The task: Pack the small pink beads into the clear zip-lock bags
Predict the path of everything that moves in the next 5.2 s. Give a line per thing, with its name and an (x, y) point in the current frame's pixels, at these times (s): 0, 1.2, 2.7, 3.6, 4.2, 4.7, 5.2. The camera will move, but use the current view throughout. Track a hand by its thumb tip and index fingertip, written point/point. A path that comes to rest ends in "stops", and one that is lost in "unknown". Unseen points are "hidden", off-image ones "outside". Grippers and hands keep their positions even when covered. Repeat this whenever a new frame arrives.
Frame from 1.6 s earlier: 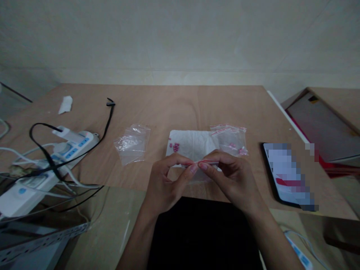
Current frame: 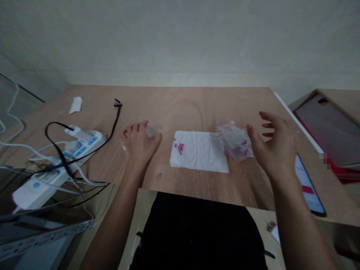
clear zip-lock bag: (141, 140) (184, 171) (156, 169) (157, 165) (159, 164) (184, 161) (190, 168)
pinch of small pink beads: (175, 143) (175, 143) (175, 143) (172, 144) (172, 142) (180, 154) (187, 179)
left hand: (158, 133)/(149, 123) (188, 151)/(185, 159) (172, 168)/(161, 168) (173, 166)/(162, 151) (174, 162)/(164, 150) (196, 161)/(184, 147) (203, 180)/(192, 155)
right hand: (247, 125)/(255, 111) (191, 167)/(190, 158) (178, 137)/(173, 138) (176, 141)/(174, 145) (175, 142)/(172, 143) (182, 157)/(175, 154) (197, 169)/(193, 170)

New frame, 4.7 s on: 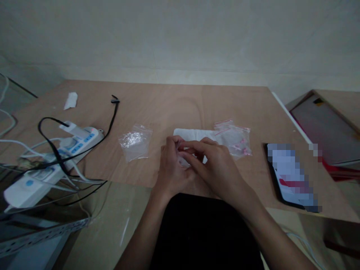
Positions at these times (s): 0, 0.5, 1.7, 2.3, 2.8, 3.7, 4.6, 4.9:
clear zip-lock bag: (183, 158) (189, 165) (206, 163) (205, 167) (208, 174) (235, 139) stops
clear zip-lock bag: (135, 143) (135, 143) (135, 143) (135, 143) (135, 143) (138, 136) (181, 152) (186, 161)
pinch of small pink beads: (179, 151) (185, 176) hidden hidden (208, 185) (241, 152) hidden hidden
left hand: (195, 159)/(183, 145) (202, 177)/(191, 152) (193, 154)/(191, 158) (199, 161)/(200, 164) (207, 164)/(206, 170) (155, 136)/(132, 125) (166, 143)/(176, 144) (179, 147)/(187, 148)
right hand: (181, 154)/(175, 151) (197, 166)/(192, 168) (216, 158)/(219, 138) (208, 163)/(205, 163) (207, 165)/(202, 167) (242, 121)/(257, 111) (188, 148)/(183, 147) (187, 161)/(182, 161)

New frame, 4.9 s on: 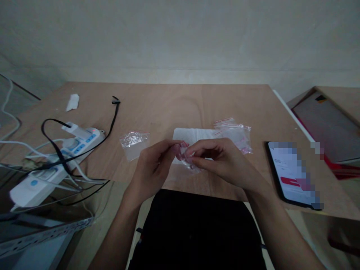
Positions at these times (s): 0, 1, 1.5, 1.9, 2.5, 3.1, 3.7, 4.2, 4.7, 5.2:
clear zip-lock bag: (186, 160) (159, 163) (158, 164) (158, 163) (178, 163) (177, 159) (189, 161) (194, 165) (196, 172) (205, 166)
pinch of small pink beads: (181, 142) (181, 142) (181, 142) (180, 140) (175, 156) hidden hidden hidden (195, 180) (207, 171)
left hand: (179, 146)/(187, 147) (174, 165)/(168, 154) (170, 166)/(167, 156) (171, 164)/(166, 155) (191, 165)/(184, 149) (193, 167)/(180, 150) (181, 155)/(179, 159) (189, 160)/(188, 164) (198, 166)/(198, 168) (192, 158)/(194, 163)
right hand: (187, 160)/(182, 160) (190, 142)/(181, 140) (182, 142)/(178, 144) (183, 138)/(180, 142) (183, 161)/(177, 164) (176, 166)/(176, 167) (198, 157)/(197, 154) (197, 161)/(196, 160) (197, 166)/(195, 171) (214, 155)/(211, 141)

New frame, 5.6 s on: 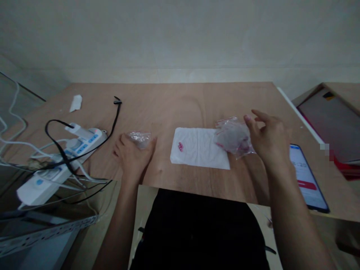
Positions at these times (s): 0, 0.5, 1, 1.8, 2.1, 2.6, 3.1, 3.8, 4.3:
clear zip-lock bag: (138, 140) (146, 139) (157, 146) (176, 167) (176, 167) (181, 168) (177, 160) (149, 144) (161, 148)
left hand: (154, 139)/(126, 133) (152, 137)/(144, 130) (152, 141)/(159, 141) (173, 149)/(180, 147) (174, 151)/(179, 148) (181, 148)/(182, 149) (190, 162)/(185, 150) (168, 139)/(156, 139) (176, 146)/(164, 140)
right hand: (246, 116)/(249, 112) (236, 127)/(236, 120) (193, 136)/(188, 133) (180, 163)/(180, 163) (179, 166)/(176, 171) (180, 169)/(178, 167) (182, 158)/(180, 152) (184, 143)/(181, 146) (188, 141)/(183, 143)

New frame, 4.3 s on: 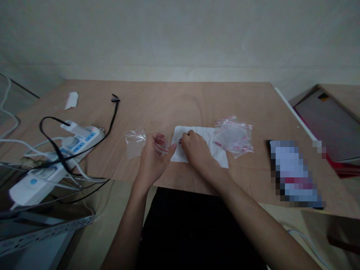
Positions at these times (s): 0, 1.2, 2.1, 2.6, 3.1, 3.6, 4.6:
clear zip-lock bag: (160, 146) (177, 152) (197, 153) (201, 155) (203, 163) (205, 167) (240, 135)
pinch of small pink beads: (181, 142) (173, 147) (196, 163) (198, 166) (201, 172) (204, 178) (245, 147)
left hand: (176, 144)/(164, 138) (188, 155)/(178, 141) (189, 144)/(187, 146) (199, 150)/(198, 152) (201, 155)/(203, 162) (199, 155)/(201, 158) (153, 135)/(134, 133)
right hand: (187, 140)/(182, 141) (174, 148)/(169, 152) (207, 143)/(208, 146) (202, 149)/(202, 150) (200, 154)/(204, 160) (211, 156)/(200, 158) (258, 111)/(260, 103)

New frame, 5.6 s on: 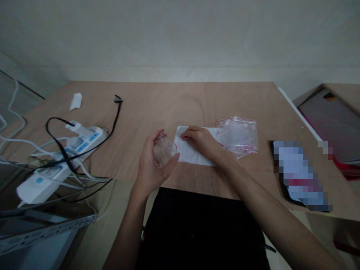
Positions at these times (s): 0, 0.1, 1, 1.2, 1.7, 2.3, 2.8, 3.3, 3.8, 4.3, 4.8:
clear zip-lock bag: (164, 150) (166, 151) (181, 148) (181, 149) (177, 148) (196, 147) (202, 156) (208, 159) (208, 158) (212, 161) (219, 165)
pinch of small pink beads: (182, 139) (181, 135) (175, 147) (177, 152) (177, 155) (199, 147) (203, 172) (213, 176) hidden hidden hidden
left hand: (177, 154)/(165, 131) (178, 154)/(166, 132) (199, 151)/(181, 138) (201, 151)/(181, 140) (205, 148)/(177, 138) (186, 136)/(185, 141) (195, 141)/(195, 144) (197, 145)/(197, 148) (203, 149)/(203, 152) (210, 152)/(209, 158) (221, 158)/(223, 163)
right hand: (184, 137)/(178, 140) (182, 134)/(177, 136) (181, 147)/(173, 146) (183, 149)/(174, 147) (184, 150)/(181, 150) (215, 136)/(207, 142) (220, 143)/(220, 145) (212, 145)/(218, 148) (203, 153)/(206, 152) (217, 153)/(207, 153) (215, 163)/(214, 159)

